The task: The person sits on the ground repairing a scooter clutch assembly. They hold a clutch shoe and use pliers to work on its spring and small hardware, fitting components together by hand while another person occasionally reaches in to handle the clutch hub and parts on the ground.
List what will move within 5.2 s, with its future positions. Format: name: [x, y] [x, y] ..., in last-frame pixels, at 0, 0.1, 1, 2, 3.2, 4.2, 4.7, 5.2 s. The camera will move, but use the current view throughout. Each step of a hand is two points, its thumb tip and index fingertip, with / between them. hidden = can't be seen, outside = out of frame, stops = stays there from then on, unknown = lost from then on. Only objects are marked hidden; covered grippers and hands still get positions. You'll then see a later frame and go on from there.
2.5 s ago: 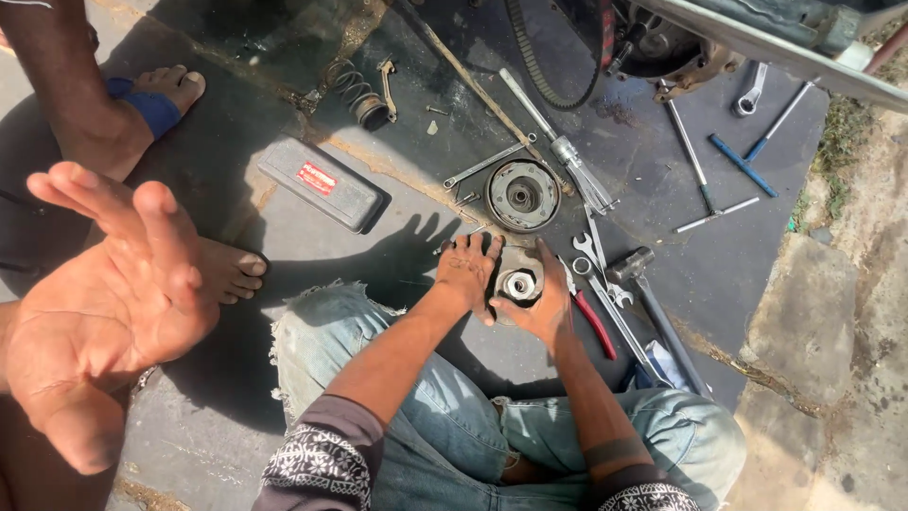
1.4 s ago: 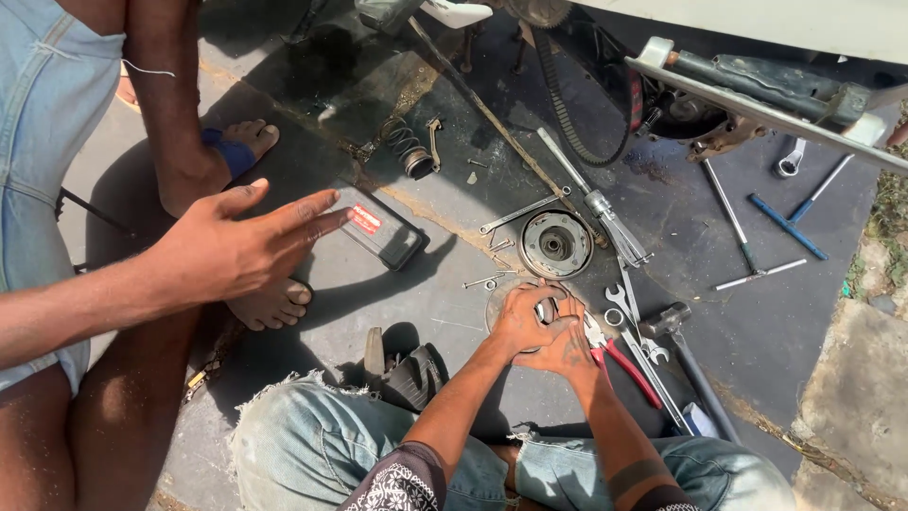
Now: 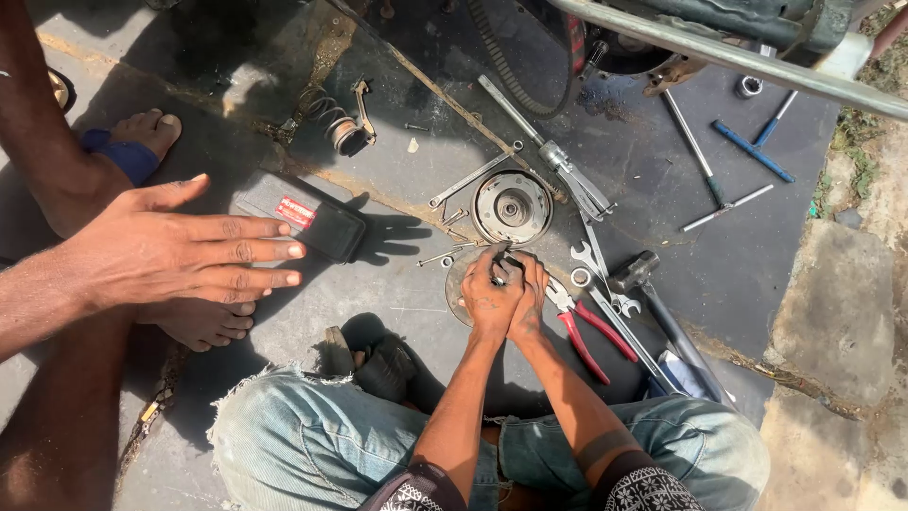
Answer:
round metal pulley plate with shaft: [482, 287] [482, 286] [476, 279] [471, 289] [492, 269] [535, 273] [538, 278] [541, 280]
left hand: [509, 266]/[503, 245] [508, 266]/[501, 244] [492, 255]/[482, 238] [486, 307]/[466, 272] [502, 304]/[464, 240] [556, 301]/[522, 281] [545, 284]/[519, 284] [553, 291]/[522, 282]
right hand: [478, 290]/[498, 262] [480, 289]/[497, 263] [489, 277]/[499, 254] [468, 300]/[487, 254] [476, 263]/[507, 264] [570, 236]/[554, 274] [551, 273]/[569, 253] [557, 286]/[569, 258]

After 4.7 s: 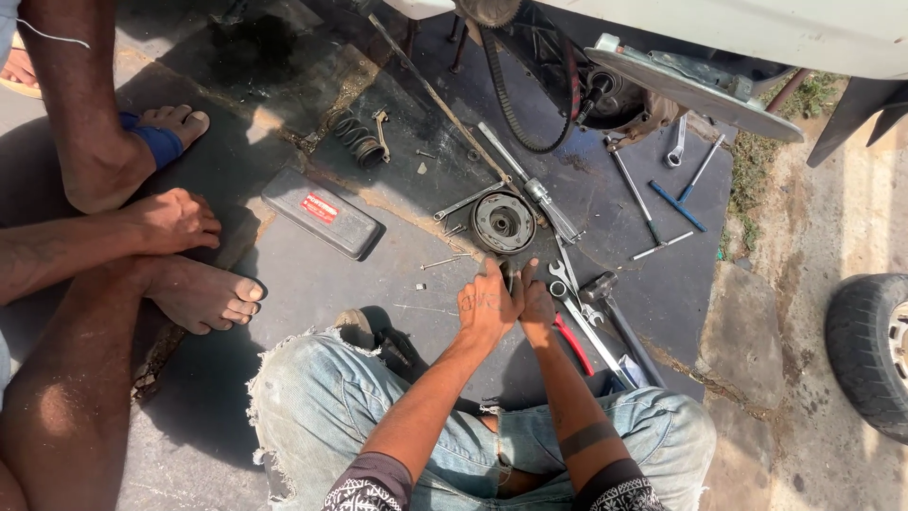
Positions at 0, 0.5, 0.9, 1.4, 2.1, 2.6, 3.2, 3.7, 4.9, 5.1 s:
left hand: [519, 276]/[496, 278] [526, 281]/[499, 277] [521, 278]/[495, 271] [518, 282]/[494, 266] [531, 287]/[508, 273] [540, 295]/[517, 277] [540, 293]/[513, 278] [542, 297]/[517, 273] [527, 277]/[501, 275] [526, 274]/[502, 269]
right hand: [516, 282]/[531, 268] [520, 298]/[530, 273] [518, 278]/[526, 283] [519, 281]/[517, 286] [513, 307]/[532, 307] [514, 306]/[522, 308] [530, 291]/[533, 298] [520, 307]/[527, 299] [520, 295]/[525, 274] [526, 295]/[532, 283]

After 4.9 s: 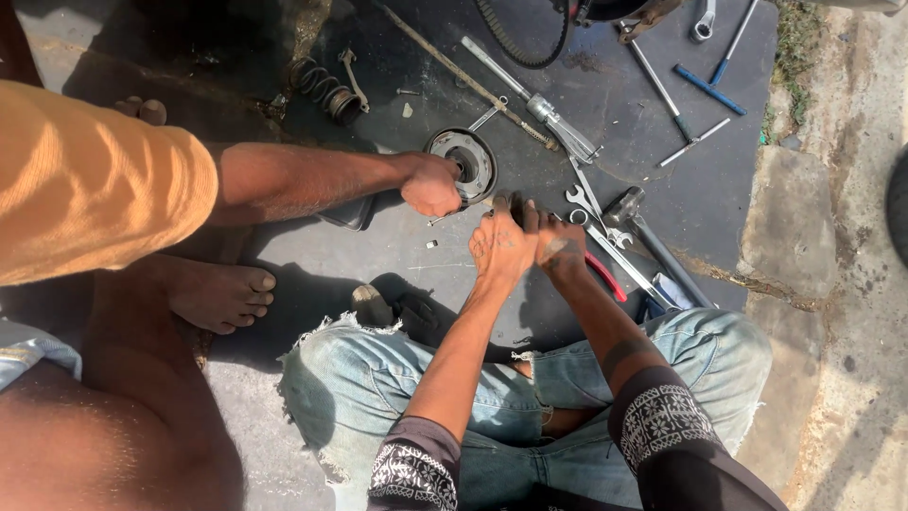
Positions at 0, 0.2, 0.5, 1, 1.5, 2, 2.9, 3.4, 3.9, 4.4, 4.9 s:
round metal pulley plate with shaft: [509, 210] [517, 212] [512, 212] [486, 232] [502, 247] [502, 253] [504, 255] [502, 255] [501, 256] [502, 255] [504, 248]
silver hexagonal nut sleeve: hidden hidden [576, 242] [570, 239] [564, 234] [520, 247] [511, 249] stops
left hand: [533, 212]/[505, 213] [530, 209]/[504, 207] [526, 221]/[499, 208] [473, 212]/[445, 204] [483, 234]/[475, 209] [507, 237]/[500, 235] [502, 243]/[498, 238] [502, 240]/[498, 237] [504, 242]/[499, 234] [512, 241]/[502, 236] [490, 262]/[471, 249]
right hand: [530, 229]/[533, 206] [536, 229]/[541, 214] [550, 254]/[564, 247] [555, 258]/[564, 218] [547, 250]/[561, 217] [503, 268]/[518, 231] [505, 266]/[516, 234] [498, 268]/[517, 237] [498, 269]/[514, 236] [489, 266]/[522, 250] [501, 262]/[516, 229]

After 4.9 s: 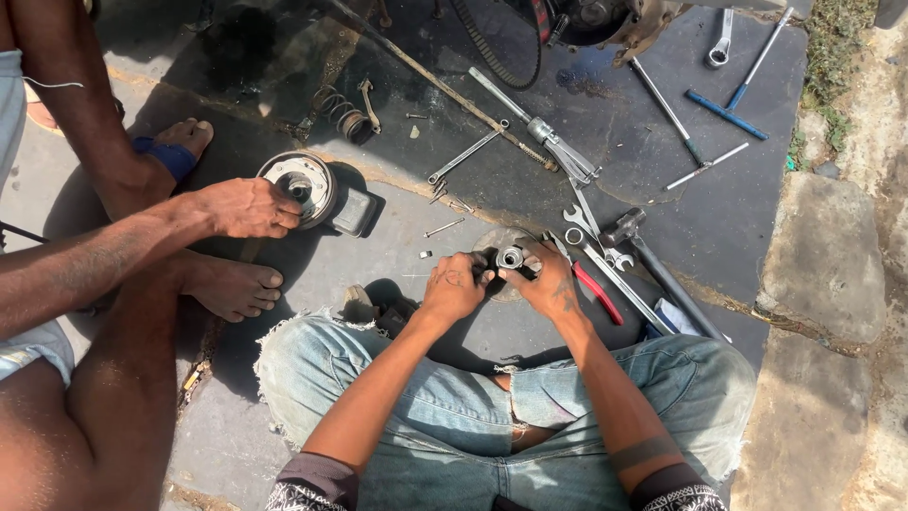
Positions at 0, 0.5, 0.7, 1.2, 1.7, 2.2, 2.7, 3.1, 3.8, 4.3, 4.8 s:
left hand: [490, 274]/[475, 262] [508, 261]/[507, 249] [505, 261]/[506, 247] [506, 262]/[507, 248] [505, 262]/[507, 248] [508, 266]/[512, 247] [509, 264]/[511, 250] stops

